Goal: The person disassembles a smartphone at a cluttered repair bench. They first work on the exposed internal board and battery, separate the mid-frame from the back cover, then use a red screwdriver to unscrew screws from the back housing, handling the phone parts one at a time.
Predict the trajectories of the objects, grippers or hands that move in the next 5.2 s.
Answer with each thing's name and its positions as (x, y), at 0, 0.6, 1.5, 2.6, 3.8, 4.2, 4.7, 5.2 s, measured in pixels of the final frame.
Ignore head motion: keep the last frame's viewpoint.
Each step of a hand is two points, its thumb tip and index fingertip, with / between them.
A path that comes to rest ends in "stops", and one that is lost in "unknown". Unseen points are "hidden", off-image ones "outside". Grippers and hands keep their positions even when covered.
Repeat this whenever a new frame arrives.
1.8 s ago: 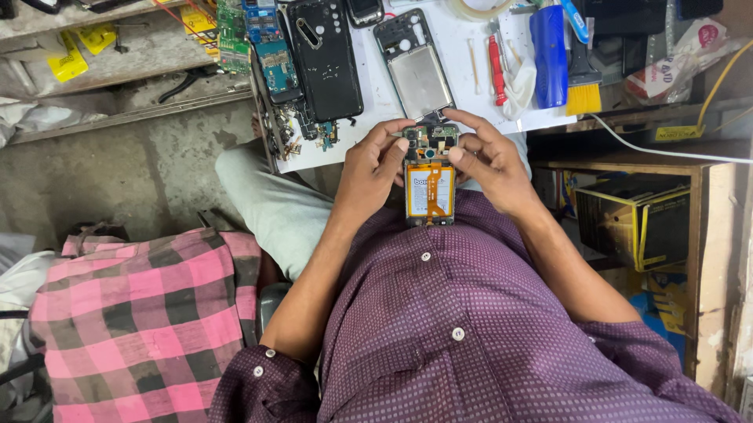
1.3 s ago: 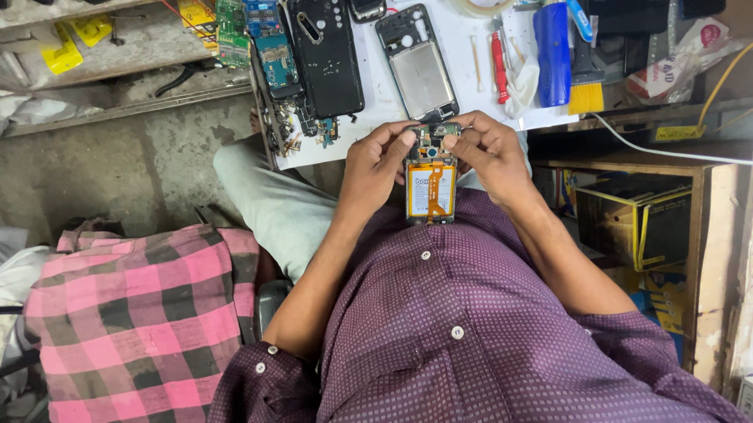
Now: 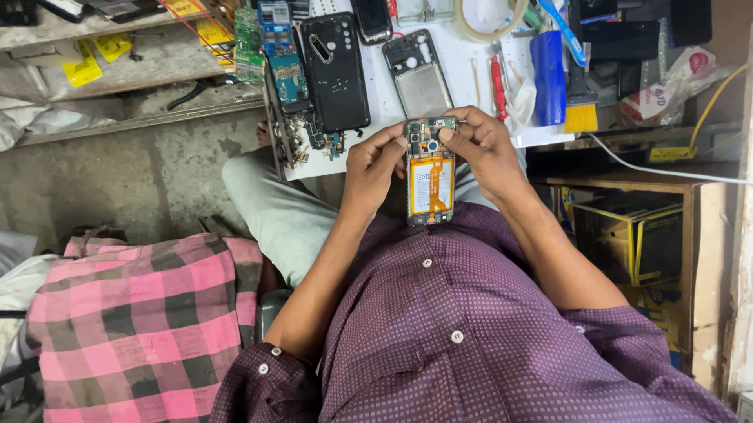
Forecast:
opened smartphone with orange-edged battery: (431, 172) (416, 154) (421, 158) (415, 156) (350, 144) (345, 144) (347, 135) (388, 128)
black phone mid-frame with teal edge: (419, 85) (419, 85) (419, 85) (419, 85) (419, 85) (415, 90) (423, 94) (438, 123)
left hand: (402, 141)/(413, 125) (394, 119)/(403, 103) (392, 112)/(401, 104) (406, 139)/(410, 137) (351, 141)/(341, 118) (348, 144)/(337, 120) (352, 135)/(338, 110) (393, 132)/(388, 110)
right hand: (444, 134)/(440, 123) (435, 115)/(429, 105) (436, 114)/(431, 104) (421, 114)/(414, 103) (412, 129)/(462, 52) (411, 131)/(453, 48) (442, 113)/(454, 63) (451, 135)/(446, 108)

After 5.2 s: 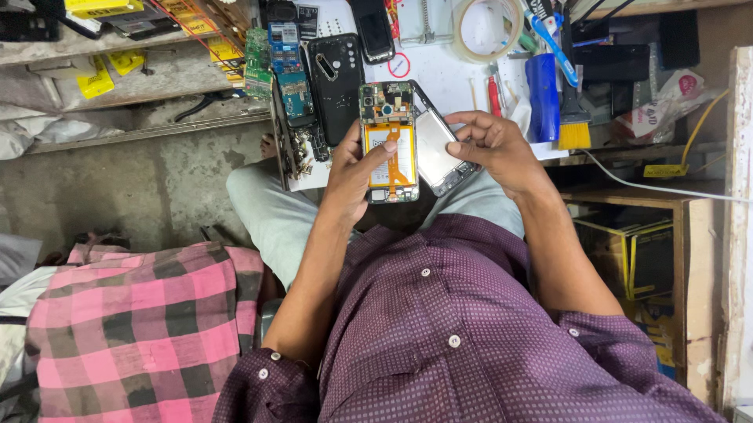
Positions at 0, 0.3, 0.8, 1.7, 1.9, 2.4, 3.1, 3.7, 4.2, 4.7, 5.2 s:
opened smartphone with orange-edged battery: (389, 142) (390, 137) (394, 131) (365, 127) (368, 129) (363, 131) (373, 132) (373, 132) (373, 132) (365, 126) (356, 131)
black phone mid-frame with teal edge: (437, 139) (435, 135) (444, 131) (407, 122) (389, 129) (367, 135) (361, 137) (362, 138) (362, 137) (352, 131) (342, 138)
left hand: (394, 146)/(390, 125) (394, 141)/(392, 117) (396, 136)/(394, 109) (333, 129)/(373, 106) (339, 130)/(376, 109) (343, 130)/(376, 107) (356, 133)/(378, 108) (362, 135)/(380, 110) (362, 136)/(380, 109) (348, 121)/(374, 99) (375, 133)/(371, 95)
right hand: (449, 150)/(445, 124) (470, 123)/(444, 121) (480, 129)/(434, 131) (445, 147)/(431, 108) (421, 161)/(415, 115) (402, 176)/(397, 124) (396, 177)/(391, 124) (392, 174)/(387, 121) (392, 174)/(387, 123) (386, 169)/(381, 116) (403, 168)/(379, 125)

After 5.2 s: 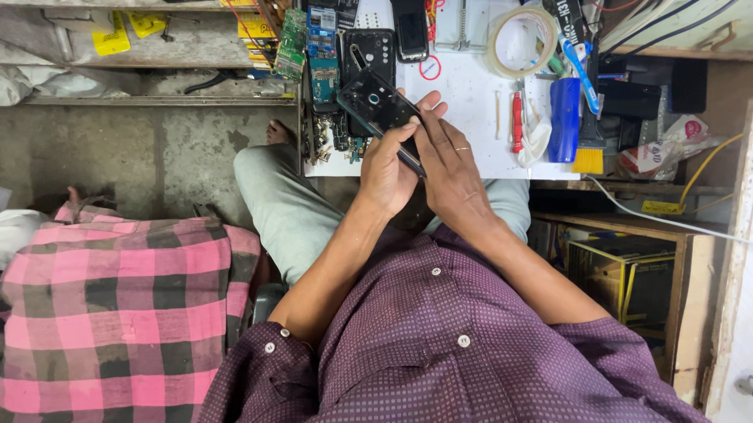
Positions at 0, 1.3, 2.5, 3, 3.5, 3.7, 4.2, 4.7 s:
opened smartphone with orange-edged battery: (389, 122) (415, 181) (426, 203) (437, 200) (441, 198) (444, 196) (452, 181) (464, 137)
black phone mid-frame with teal edge: (389, 122) (415, 181) (426, 203) (437, 200) (441, 198) (444, 196) (452, 181) (464, 137)
left hand: (408, 126)/(408, 90) (406, 173)/(410, 127) (397, 170)/(397, 181) (402, 176)/(408, 183) (411, 193)/(415, 189) (417, 190)/(416, 193) (429, 196)/(428, 204) (435, 180)/(438, 173)
right hand: (429, 166)/(416, 119) (450, 187)/(441, 183) (437, 184)/(430, 183) (446, 160)/(438, 165) (442, 169)/(439, 158) (446, 168)/(441, 156) (458, 144)/(458, 138) (479, 90)/(474, 83)

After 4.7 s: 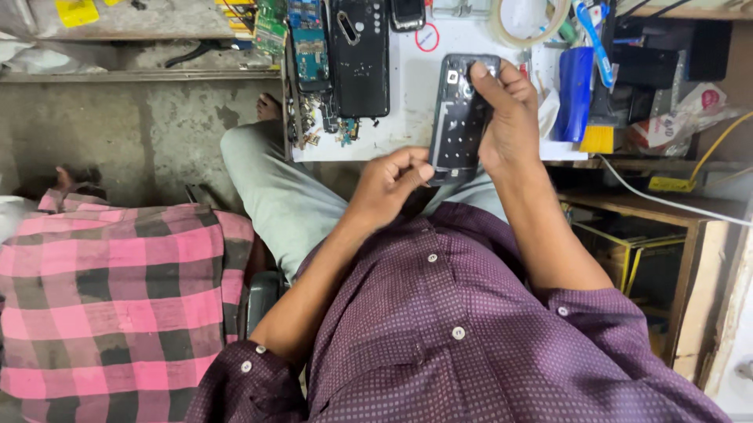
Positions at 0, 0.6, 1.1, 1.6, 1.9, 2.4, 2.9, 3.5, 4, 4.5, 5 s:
opened smartphone with orange-edged battery: (464, 120) (459, 100) (415, 109) (397, 91) (388, 74) (383, 69) (396, 75) (423, 95) (425, 113) (431, 105) (439, 106)
black phone mid-frame with teal edge: (464, 120) (459, 100) (415, 109) (397, 91) (388, 74) (383, 69) (396, 75) (423, 95) (425, 113) (431, 105) (440, 106)
left hand: (432, 168)/(436, 159) (435, 140)/(434, 107) (422, 101)/(381, 40) (404, 79)/(351, 27) (393, 62)/(337, 18) (382, 59)/(326, 26) (398, 70)/(353, 38) (428, 88)/(421, 76) (407, 54)/(411, 74) (402, 48)/(402, 71) (424, 70)/(432, 58)
right hand: (481, 67)/(476, 58) (476, 50)/(473, 42) (445, 85)/(439, 83) (432, 125)/(429, 128) (432, 119)/(424, 120) (424, 131)/(418, 119) (440, 127)/(428, 119) (457, 110)/(448, 105) (453, 115)/(448, 98) (423, 147)/(437, 92) (436, 150)/(433, 101)

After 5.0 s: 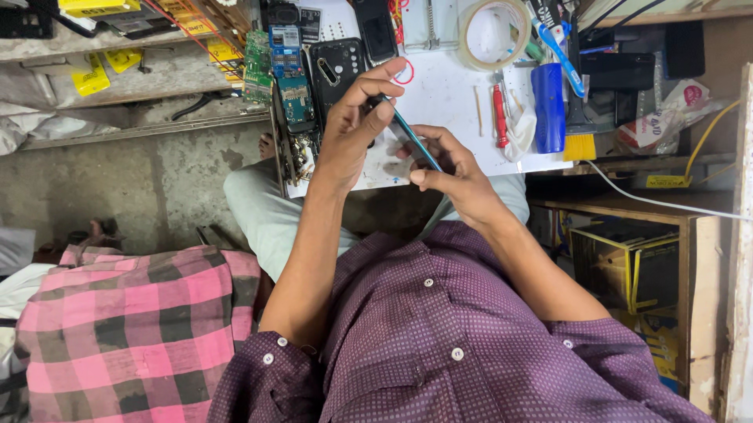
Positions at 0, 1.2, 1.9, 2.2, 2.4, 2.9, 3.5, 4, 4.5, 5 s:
opened smartphone with orange-edged battery: (411, 136) (418, 156) (420, 151) (428, 139) (424, 134) (410, 132) (355, 137) (302, 138) (305, 153) (297, 159)
black phone mid-frame with teal edge: (412, 136) hidden hidden hidden hidden (410, 132) (355, 137) (302, 138) (305, 153) (297, 159)
red screwdriver: (500, 113) (500, 113) (500, 113) (500, 113) (500, 113) (500, 113) (502, 102) (504, 106) (458, 103) (399, 88)
left hand: (390, 108)/(398, 95) (415, 103)/(418, 100) (408, 103)/(399, 72) (411, 140)/(373, 83) (433, 164)/(398, 101) (412, 148)/(411, 119) (353, 143)/(349, 121) (300, 147)/(289, 117) (304, 159)/(296, 137) (295, 168)/(293, 153)
right hand: (414, 176)/(407, 132) (442, 136)/(393, 150) (450, 128)/(397, 142) (459, 122)/(409, 126) (439, 128)/(416, 120) (413, 151)/(423, 111) (500, 119)/(505, 101) (507, 122)/(506, 95) (458, 108)/(470, 93) (399, 89)/(415, 74)

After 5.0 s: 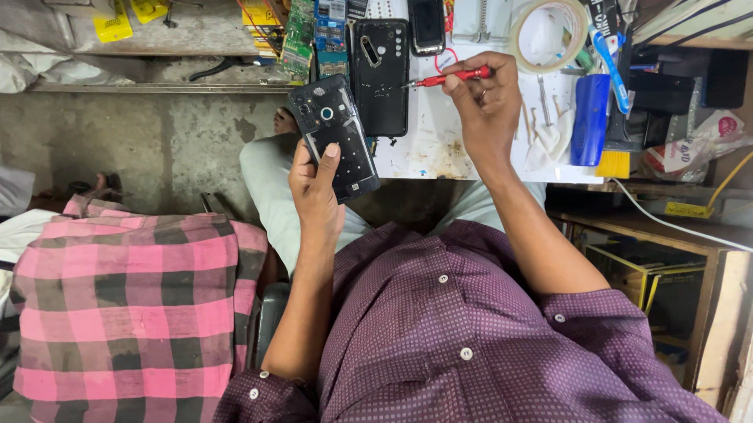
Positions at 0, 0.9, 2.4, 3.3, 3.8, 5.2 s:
opened smartphone with orange-edged battery: (335, 137) (341, 142) (414, 135) (414, 135) (426, 145) (445, 171)
black phone mid-frame with teal edge: (335, 137) (341, 142) (414, 135) (414, 135) (426, 145) (445, 171)
red screwdriver: (451, 78) (419, 51) (494, 119) (493, 123) (486, 128) (461, 134)
left hand: (332, 147)/(331, 131) (339, 150)/(338, 134) (426, 144)/(426, 138) (426, 144)/(426, 134) (428, 147)/(417, 111) (440, 168)/(440, 135)
right hand: (451, 79)/(470, 66) (415, 49)/(428, 21) (497, 118)/(518, 99) (497, 122)/(519, 104) (484, 135)/(509, 122) (464, 138)/(470, 115)

